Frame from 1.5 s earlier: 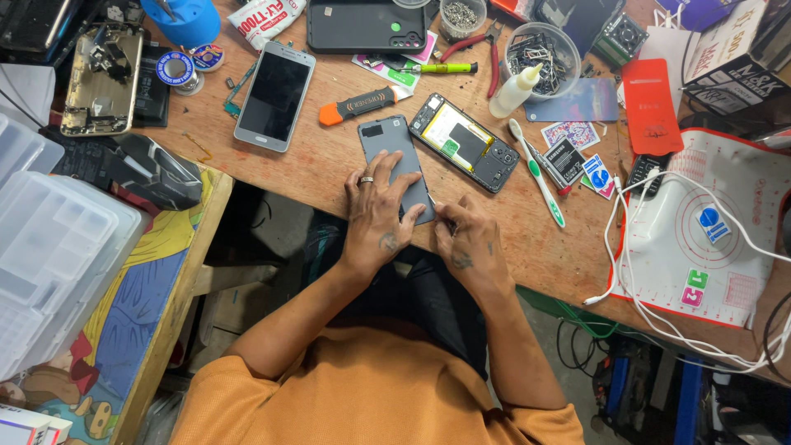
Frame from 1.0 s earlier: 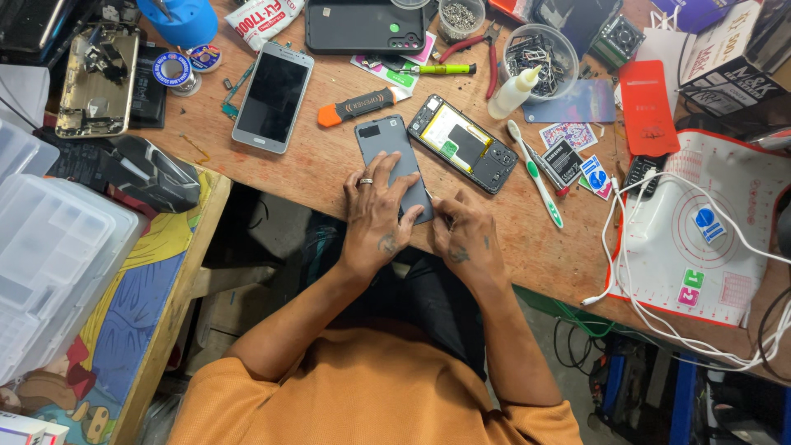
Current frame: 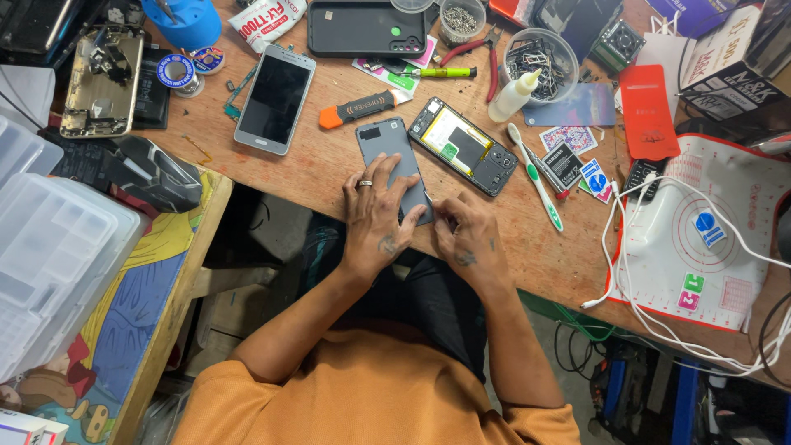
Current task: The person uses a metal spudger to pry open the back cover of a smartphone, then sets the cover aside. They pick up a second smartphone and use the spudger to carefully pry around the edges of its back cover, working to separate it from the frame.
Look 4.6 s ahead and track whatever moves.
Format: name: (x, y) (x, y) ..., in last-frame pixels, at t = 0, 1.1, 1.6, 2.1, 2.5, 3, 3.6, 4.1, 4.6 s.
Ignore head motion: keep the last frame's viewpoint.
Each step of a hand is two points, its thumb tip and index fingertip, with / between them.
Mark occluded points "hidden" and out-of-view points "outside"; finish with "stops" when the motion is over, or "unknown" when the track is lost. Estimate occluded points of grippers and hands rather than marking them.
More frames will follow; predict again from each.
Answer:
thin metal spudger: (431, 201) (431, 197) (441, 184) (430, 199) (432, 199) (432, 203) (427, 188) (441, 177) (429, 195)
right hand: (434, 217)/(434, 206) (433, 210)/(432, 198) (441, 193)/(442, 188) (434, 214)/(432, 204) (435, 215)/(434, 205) (433, 215)/(433, 203) (432, 202)/(432, 194) (442, 189)/(444, 182) (434, 209)/(432, 197)

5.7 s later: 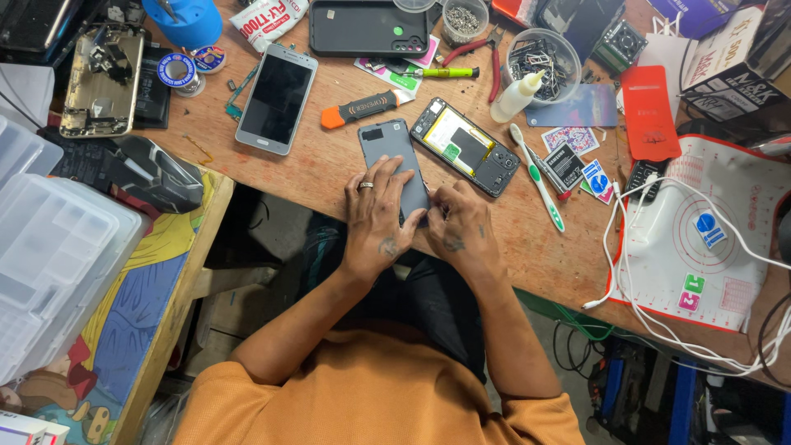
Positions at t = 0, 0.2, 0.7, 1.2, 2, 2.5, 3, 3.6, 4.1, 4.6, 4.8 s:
gray phone back cover: (395, 173) (396, 173) (397, 174) (397, 176) (394, 176) (395, 178) (391, 191) stops
thin metal spudger: (429, 193) (428, 189) (429, 182) (435, 181) (423, 166) (446, 193) (459, 205) (422, 193) (420, 189) (434, 187) (460, 191)
left hand: (422, 215)/(410, 174) (421, 215)/(409, 173) (422, 215)/(410, 174) (423, 216)/(409, 175) (421, 217)/(407, 184) (423, 217)/(406, 184) (411, 210)/(402, 182) (416, 210)/(401, 172) (415, 210)/(401, 173) (416, 205)/(406, 171) (411, 195)/(407, 187)
right hand: (433, 209)/(433, 199) (430, 209)/(432, 199) (431, 196)/(435, 193) (438, 189)/(438, 184) (421, 177)/(429, 177) (440, 196)/(454, 204) (450, 214)/(457, 198) (431, 215)/(424, 195) (427, 211)/(421, 192) (436, 193)/(435, 179) (461, 198)/(462, 185)

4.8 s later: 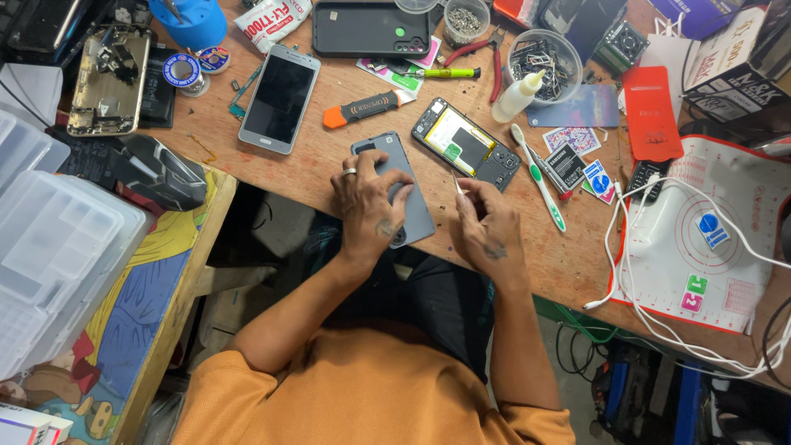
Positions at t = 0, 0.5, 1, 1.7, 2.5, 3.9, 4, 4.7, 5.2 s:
gray phone back cover: (393, 189) (391, 187) (401, 184) (391, 170) (401, 185) (408, 206) stops
thin metal spudger: (459, 188) (481, 191) hidden hidden hidden (432, 193) (432, 193) (426, 183) (439, 176)
left hand: (410, 192)/(406, 184) (466, 254)/(452, 235) (402, 237)/(412, 203) (383, 210)/(401, 182) (400, 236)/(411, 210) (420, 206)/(415, 178) stops
right hand: (460, 195)/(460, 182) (475, 198)/(477, 196) (479, 204)/(477, 184) (439, 274)/(423, 240) (449, 278)/(436, 249) (433, 203)/(436, 196) (433, 203)/(434, 195) (432, 193)/(430, 186) (442, 187)/(441, 178)

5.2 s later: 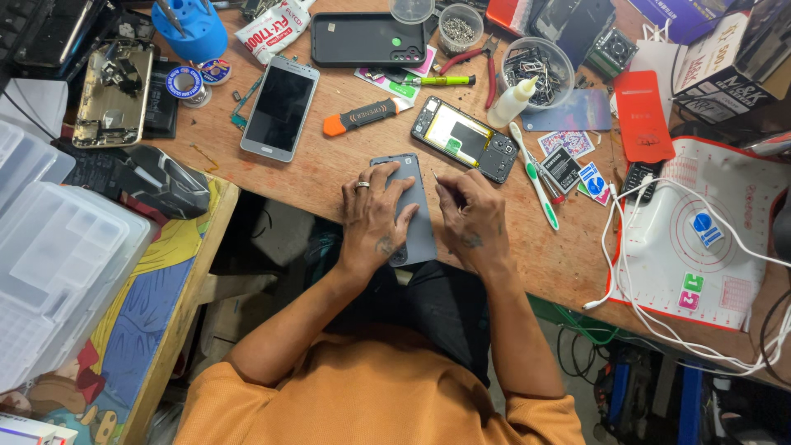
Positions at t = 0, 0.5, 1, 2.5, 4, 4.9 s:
thin metal spudger: (436, 179) (427, 193) (425, 186) stops
right hand: (439, 190)/(439, 180) (430, 200)/(429, 195) (428, 196)/(428, 191) (427, 196)/(427, 191) (426, 185)/(427, 176) (426, 192)/(427, 188)

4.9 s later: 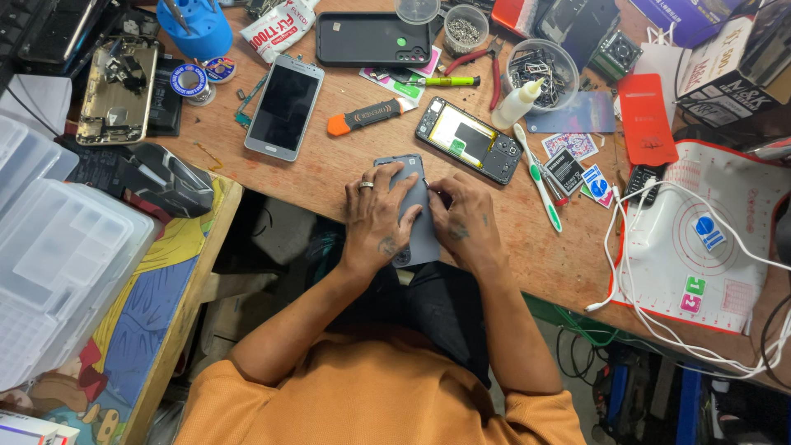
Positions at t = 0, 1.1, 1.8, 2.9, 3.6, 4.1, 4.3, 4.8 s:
thin metal spudger: (426, 183) (428, 182) (425, 174) (425, 176) (426, 179) (424, 172) (426, 171) (429, 167)
right hand: (431, 192)/(432, 189) (431, 188)/(432, 184) (427, 178)/(430, 173) (425, 182)/(429, 178) (426, 186)/(429, 181) (425, 180)/(430, 174) (427, 177)/(433, 175) (433, 173)/(436, 169)

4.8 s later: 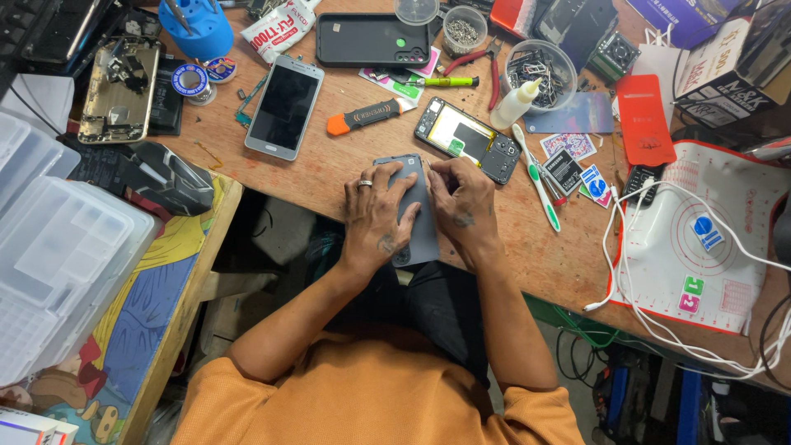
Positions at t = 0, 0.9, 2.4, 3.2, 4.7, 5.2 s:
thin metal spudger: (428, 164) (428, 188) (423, 176) (421, 166) (419, 167) (416, 160)
left hand: (418, 207)/(412, 175) (419, 167)/(416, 167) (415, 182)/(412, 159) (414, 184)/(409, 157) stops
right hand: (431, 171)/(434, 166) (431, 197)/(432, 185) (423, 181)/(424, 177) (422, 171)/(426, 169) (424, 177)/(425, 171) (422, 171)/(420, 164)

